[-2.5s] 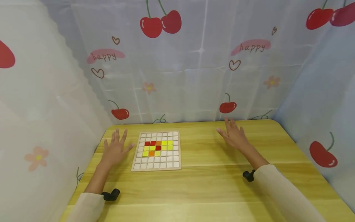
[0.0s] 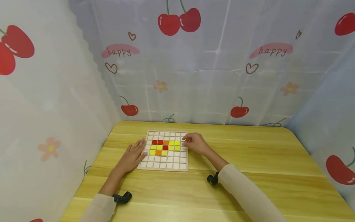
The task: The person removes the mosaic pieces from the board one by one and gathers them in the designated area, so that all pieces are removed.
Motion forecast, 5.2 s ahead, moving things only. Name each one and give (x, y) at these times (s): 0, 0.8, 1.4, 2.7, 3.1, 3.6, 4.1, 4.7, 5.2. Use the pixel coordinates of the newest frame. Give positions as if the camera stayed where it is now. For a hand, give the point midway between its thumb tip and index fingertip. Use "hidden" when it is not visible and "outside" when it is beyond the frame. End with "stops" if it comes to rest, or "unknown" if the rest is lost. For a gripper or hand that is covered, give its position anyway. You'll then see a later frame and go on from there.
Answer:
yellow square mosaic tile: (177, 143) (177, 143) (177, 143) (177, 143) (177, 143) (177, 144) (177, 144) (182, 141) (186, 142)

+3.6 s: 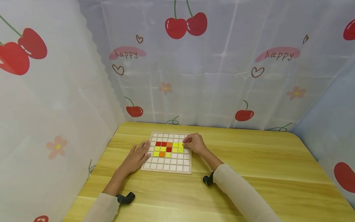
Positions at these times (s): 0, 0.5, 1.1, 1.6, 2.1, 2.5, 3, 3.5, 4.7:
yellow square mosaic tile: (181, 146) (181, 146) (186, 143) (190, 144) (194, 146) (196, 146) (199, 147) stops
right hand: (185, 144) (185, 144) (189, 142) (193, 143) (197, 144) (199, 145) (202, 144) (204, 145) (200, 143)

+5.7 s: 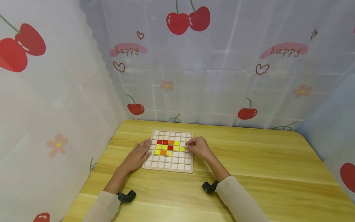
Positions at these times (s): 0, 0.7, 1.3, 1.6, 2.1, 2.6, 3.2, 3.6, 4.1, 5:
yellow square mosaic tile: (183, 149) (183, 149) (182, 149) (182, 149) (184, 148) (189, 146) (197, 141) (201, 140) (203, 139) (207, 144)
right hand: (187, 147) (185, 149) (185, 148) (185, 148) (186, 147) (192, 144) (200, 140) (204, 138) (207, 138) (210, 142)

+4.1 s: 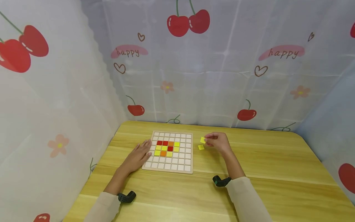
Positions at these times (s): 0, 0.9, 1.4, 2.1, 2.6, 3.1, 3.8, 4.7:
right hand: (207, 139) (210, 143) (210, 144) (210, 142) (206, 139) (193, 143) (183, 143) (180, 144)

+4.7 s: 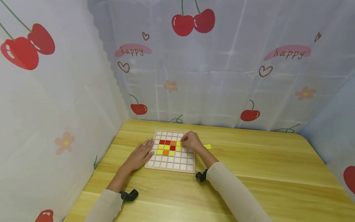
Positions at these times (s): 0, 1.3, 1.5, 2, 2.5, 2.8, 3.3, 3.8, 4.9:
yellow square mosaic tile: (179, 144) (179, 143) (179, 144) (182, 145) (189, 145) (193, 146) (199, 145) (207, 142) (215, 146)
right hand: (182, 143) (182, 142) (182, 142) (185, 142) (192, 143) (196, 144) (202, 144) (211, 141) (218, 143)

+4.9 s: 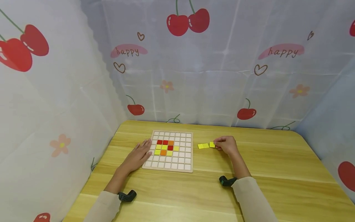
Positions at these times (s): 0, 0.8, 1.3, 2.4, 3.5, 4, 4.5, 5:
right hand: (216, 142) (215, 143) (215, 141) (192, 145) (179, 149) stops

